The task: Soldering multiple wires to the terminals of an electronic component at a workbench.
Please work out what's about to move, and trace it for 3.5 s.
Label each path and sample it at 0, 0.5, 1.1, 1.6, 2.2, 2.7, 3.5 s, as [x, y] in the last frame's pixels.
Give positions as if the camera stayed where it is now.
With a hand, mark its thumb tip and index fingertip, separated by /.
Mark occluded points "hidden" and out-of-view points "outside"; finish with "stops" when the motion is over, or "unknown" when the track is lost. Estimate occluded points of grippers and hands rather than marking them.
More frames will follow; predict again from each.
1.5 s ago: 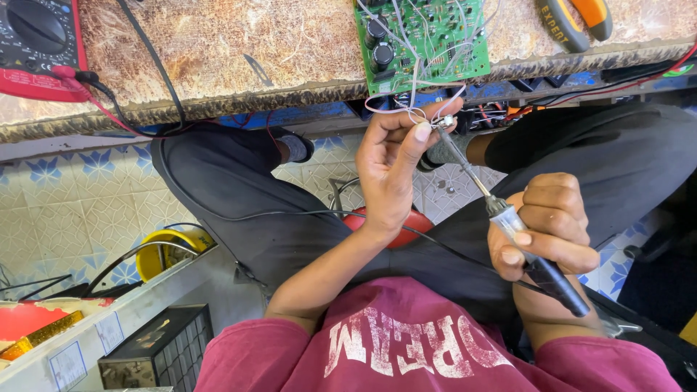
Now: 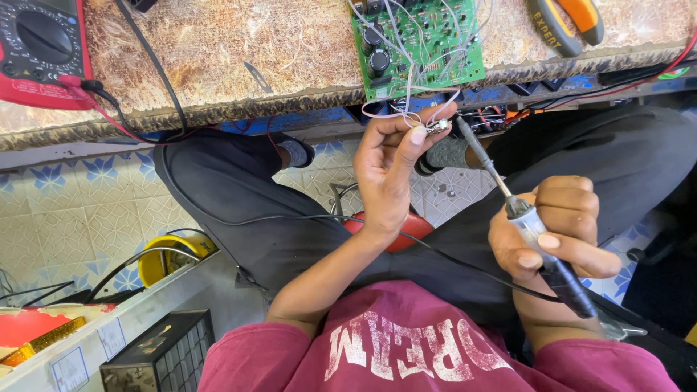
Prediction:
soldering iron with dark handle: [525, 221] [534, 211] [534, 209] [532, 207] [532, 206] [535, 206] [536, 177]
small metal potentiometer with grey wires: [437, 127] [438, 128] [440, 131] [438, 131] [438, 131] [438, 132] [470, 178]
left hand: [419, 132]/[418, 133] [422, 132]/[417, 133] [424, 135]/[420, 133] [421, 135]/[417, 134] [419, 133]/[416, 134] [418, 135]/[418, 137] [459, 170]/[468, 167]
right hand: [536, 243]/[558, 240] [549, 245]/[568, 230] [547, 248]/[569, 229] [544, 245]/[566, 224] [544, 244]/[566, 223] [547, 244]/[569, 223] [524, 215]/[553, 196]

